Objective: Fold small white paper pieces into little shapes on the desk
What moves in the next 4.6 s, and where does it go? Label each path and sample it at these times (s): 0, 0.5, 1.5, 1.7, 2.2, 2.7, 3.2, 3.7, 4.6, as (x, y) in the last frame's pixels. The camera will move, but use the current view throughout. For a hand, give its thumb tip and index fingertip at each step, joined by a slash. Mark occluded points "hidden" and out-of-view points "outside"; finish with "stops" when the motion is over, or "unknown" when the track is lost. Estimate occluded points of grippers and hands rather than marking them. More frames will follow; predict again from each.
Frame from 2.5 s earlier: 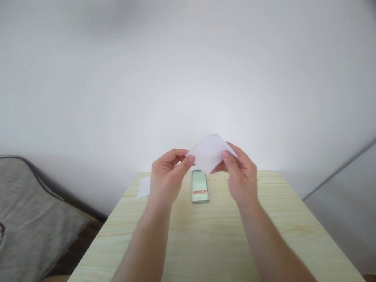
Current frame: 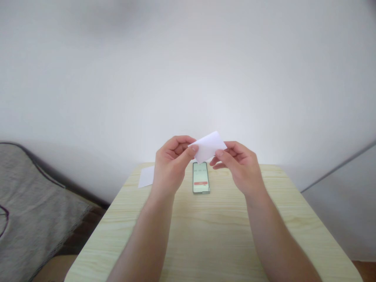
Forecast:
small white paper sheet: (208, 146) (209, 153) (209, 159) (209, 160) (209, 160) (209, 161) (210, 163) (208, 163) (210, 157)
left hand: (200, 146)/(196, 143) (204, 148)/(204, 150) (205, 152)/(203, 149) (204, 152)/(202, 149) (204, 151)/(202, 150) (206, 151)/(203, 155) (205, 152)/(201, 162) (203, 150)/(201, 157) (204, 149)/(201, 157)
right hand: (217, 152)/(216, 147) (216, 154)/(214, 153) (219, 153)/(218, 151) (219, 153)/(218, 152) (219, 152)/(218, 153) stops

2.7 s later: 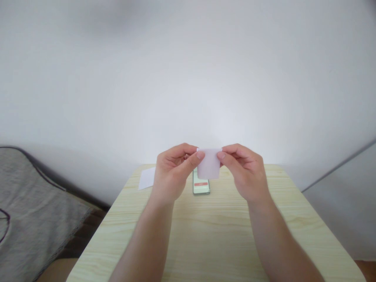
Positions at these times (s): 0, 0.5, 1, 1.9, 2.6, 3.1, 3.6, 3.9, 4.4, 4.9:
small white paper sheet: (209, 163) (210, 165) (208, 165) (210, 159) (211, 156) (211, 155) (214, 151) (214, 151) (213, 150) (208, 157)
left hand: (205, 153)/(203, 157) (205, 154)/(201, 164) (203, 153)/(200, 159) (203, 151)/(201, 159) (205, 152)/(200, 167) (205, 152)/(196, 167) (207, 153)/(196, 167) (208, 153)/(197, 168) (207, 153)/(196, 168) (200, 149)/(200, 150)
right hand: (220, 154)/(219, 156) (219, 154)/(218, 158) (216, 155)/(216, 159) (218, 152)/(217, 156) (219, 148)/(219, 154) (219, 148)/(219, 153) (222, 145)/(223, 151) (223, 144)/(223, 151) (222, 146)/(222, 152) (217, 151)/(217, 155)

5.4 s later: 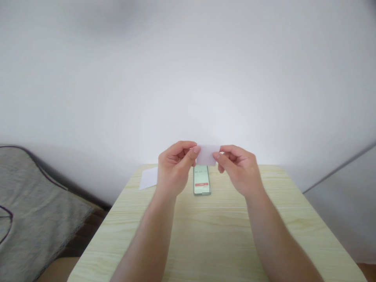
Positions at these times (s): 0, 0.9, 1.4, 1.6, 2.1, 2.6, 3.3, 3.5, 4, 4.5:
small white paper sheet: (207, 155) (210, 148) (214, 148) (214, 149) (216, 152) (214, 156) (214, 157) stops
left hand: (201, 148)/(198, 148) (205, 157)/(205, 151) (205, 156)/(205, 152) (206, 157)/(200, 152) (206, 158)/(201, 153) (206, 155)/(204, 152) (207, 155)/(205, 157) (206, 156)/(205, 156) (207, 156)/(205, 156) (210, 158)/(209, 160)

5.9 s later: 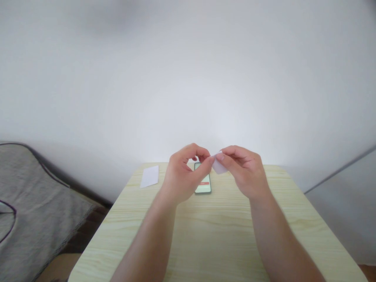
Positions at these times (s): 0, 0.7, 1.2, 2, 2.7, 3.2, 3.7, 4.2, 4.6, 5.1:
small white paper sheet: (219, 163) (220, 164) (216, 164) (216, 167) (216, 162) (218, 156) (214, 151) (210, 152) stops
left hand: (213, 159)/(210, 164) (214, 161)/(212, 163) (212, 159)/(209, 163) (211, 159)/(206, 167) (214, 157)/(207, 169) (215, 156)/(206, 169) (210, 154)/(206, 166) (207, 150)/(204, 156) (206, 150)/(204, 158) (209, 152)/(206, 157)
right hand: (218, 156)/(217, 160) (220, 156)/(221, 158) (219, 158)/(220, 160) (218, 159)/(219, 163) (220, 153)/(221, 158) (223, 148)/(223, 154) (219, 152)/(218, 154) (216, 157)/(217, 163) stops

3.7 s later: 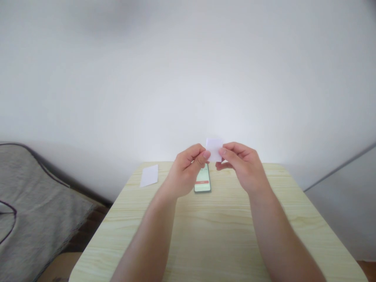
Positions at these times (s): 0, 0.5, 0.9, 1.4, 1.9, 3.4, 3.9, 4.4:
small white paper sheet: (214, 150) (210, 151) (210, 151) (209, 151) (212, 149) (218, 159) (214, 149) (215, 147)
left hand: (210, 153)/(206, 165) (206, 149)/(204, 155) (206, 149)/(204, 156) (209, 150)/(205, 156) (210, 150)/(209, 157) (212, 154)/(211, 156) (203, 148)/(202, 151) (205, 147)/(204, 152)
right hand: (219, 151)/(218, 152) (215, 155)/(217, 161) (216, 155)/(218, 161) (216, 156)/(217, 159) (221, 149)/(214, 148) (222, 151)/(221, 156) (213, 161)/(212, 159) (216, 157)/(218, 163)

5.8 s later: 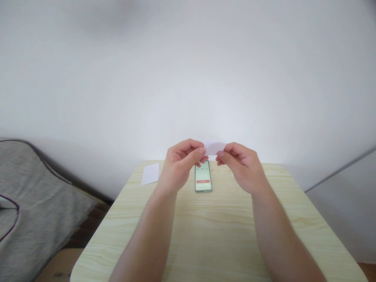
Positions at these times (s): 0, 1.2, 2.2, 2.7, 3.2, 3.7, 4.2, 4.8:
small white paper sheet: (215, 148) (206, 145) (212, 148) (212, 155) (211, 232) stops
left hand: (206, 150)/(206, 152) (203, 150)/(201, 149) (212, 155)/(212, 153) (210, 156)/(210, 146) (204, 230)/(207, 223) (200, 252)/(211, 249) stops
right hand: (219, 152)/(219, 158) (213, 159)/(207, 156) (218, 158)/(224, 157) (219, 169)/(220, 168) (221, 243)/(218, 246) (218, 241)/(218, 239) (218, 237)/(217, 238) (218, 237)/(218, 238)

